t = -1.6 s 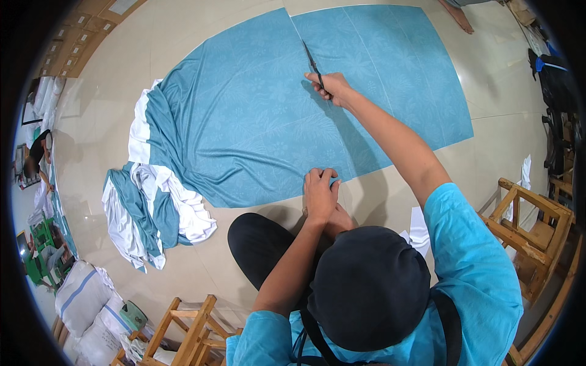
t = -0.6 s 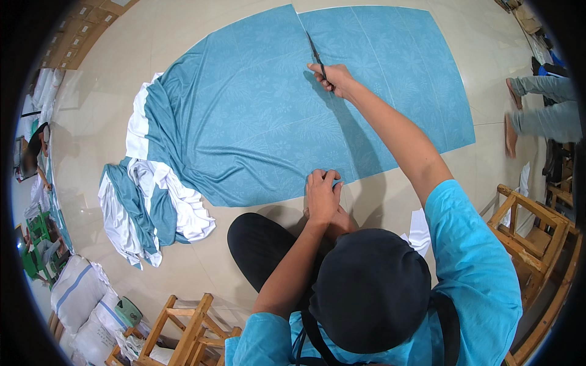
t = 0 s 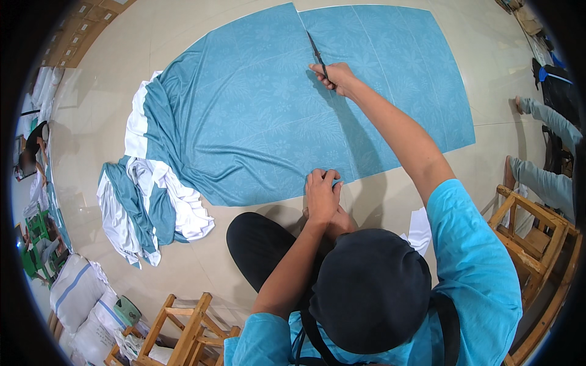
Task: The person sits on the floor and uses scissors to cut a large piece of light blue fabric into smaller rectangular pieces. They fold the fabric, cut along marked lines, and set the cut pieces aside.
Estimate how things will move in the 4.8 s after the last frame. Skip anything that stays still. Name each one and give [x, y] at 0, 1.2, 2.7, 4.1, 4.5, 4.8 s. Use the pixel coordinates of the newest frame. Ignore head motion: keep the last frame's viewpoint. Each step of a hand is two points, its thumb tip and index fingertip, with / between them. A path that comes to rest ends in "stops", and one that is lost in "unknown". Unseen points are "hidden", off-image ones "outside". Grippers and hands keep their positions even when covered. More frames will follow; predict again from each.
black scissors: [320, 60] [316, 51] [313, 45] [309, 36] stops
right hand: [308, 67]/[318, 75] [304, 56]/[314, 64] [301, 50]/[311, 57] [298, 42]/[307, 49] [296, 38]/[305, 45] [296, 38]/[304, 44]

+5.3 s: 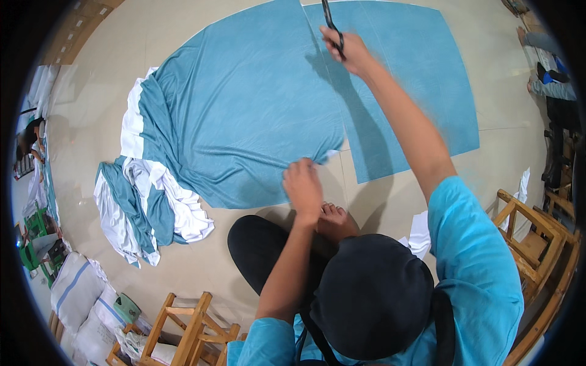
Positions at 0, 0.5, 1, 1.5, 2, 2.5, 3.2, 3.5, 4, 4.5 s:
black scissors: [331, 25] [417, 187] [418, 213] [429, 199] [429, 179] [372, 172] [421, 134] outside hidden [415, 56]
large blue and white fabric: [212, 137] [150, 159] [145, 171] stops
rectangular light blue fabric piece: [407, 87] [407, 87] [407, 87] [400, 81] [355, 93] [336, 108] [336, 101] [330, 35] outside [268, 46]
left hand: [314, 168]/[307, 162] [101, 221]/[99, 228] [343, 151]/[329, 141] [341, 144]/[334, 142] [242, 144]/[240, 142] [209, 156]/[188, 157] [226, 144]/[230, 146] [184, 15]/[187, 15] [64, 129]/[70, 114] [210, 118]/[209, 116]
right hand: [321, 28]/[325, 41] [410, 205]/[419, 206] [410, 226]/[417, 225] [415, 219]/[416, 220] [414, 191]/[420, 195] [373, 189]/[383, 184] [398, 158]/[402, 150] outside unknown

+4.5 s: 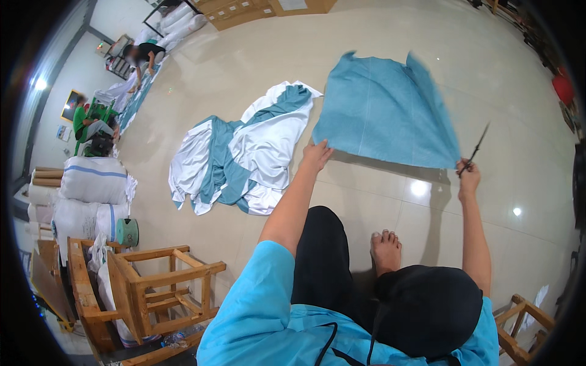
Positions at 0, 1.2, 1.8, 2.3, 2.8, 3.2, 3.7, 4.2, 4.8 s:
black scissors: [474, 152] [458, 205] [406, 250] [400, 245] [399, 245] [400, 244] [400, 245] [399, 245] [402, 239]
rectangular light blue fabric piece: [385, 112] [393, 156] [396, 163] stops
left hand: [324, 139]/[322, 139] [310, 196]/[305, 194] [387, 226]/[385, 229] [397, 225]/[398, 228] stops
right hand: [458, 161]/[461, 160] [446, 221]/[452, 225] [401, 265]/[394, 274] [393, 254]/[390, 268] [392, 255]/[389, 267] [391, 254]/[389, 266] [390, 254]/[390, 267] [391, 254]/[390, 267] [394, 247]/[391, 260]

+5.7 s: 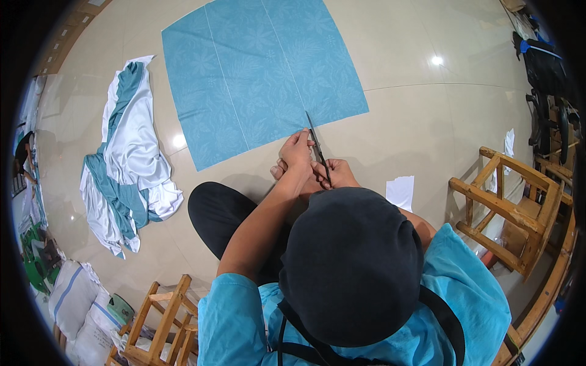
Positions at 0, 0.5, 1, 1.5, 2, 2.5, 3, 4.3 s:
black scissors: [318, 146] [315, 137] [314, 135] [314, 136] [312, 124] [311, 123] [312, 124] [307, 112]
right hand: [313, 161]/[321, 175] [310, 149]/[318, 162] [310, 146]/[317, 159] [309, 146]/[317, 160] [307, 135]/[315, 149] [306, 131]/[312, 147] [307, 133]/[313, 148] [301, 123]/[311, 133]

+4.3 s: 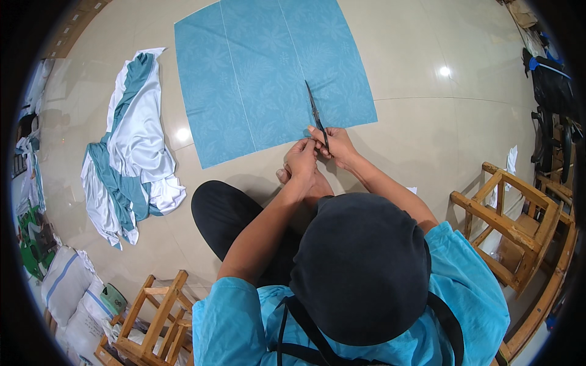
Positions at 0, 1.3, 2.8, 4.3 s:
black scissors: [317, 117] [313, 106] [310, 96] [307, 82]
right hand: [310, 128]/[319, 139] [305, 118]/[314, 129] [301, 105]/[312, 118] [296, 89]/[308, 102]

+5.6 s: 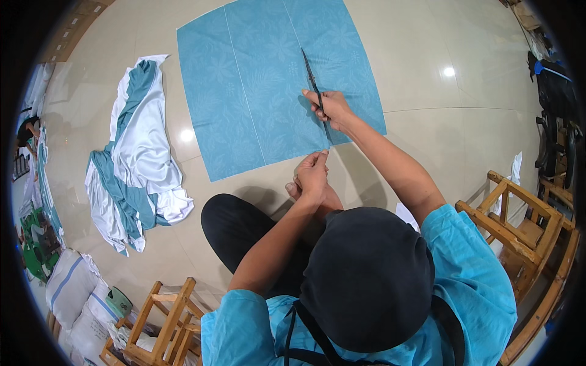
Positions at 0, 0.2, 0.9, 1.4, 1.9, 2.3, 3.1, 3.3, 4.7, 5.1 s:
black scissors: [314, 83] [314, 79] [311, 72] [310, 67] [309, 65] [307, 58] [306, 56] [305, 51] [300, 41] [300, 39]
right hand: [303, 91]/[314, 103] [303, 87]/[314, 99] [301, 81]/[312, 92] [298, 72]/[310, 85] [298, 72]/[308, 83] [296, 65]/[306, 77] [294, 64]/[305, 74] [292, 56]/[303, 68] [288, 46]/[299, 56] [289, 44]/[299, 53]

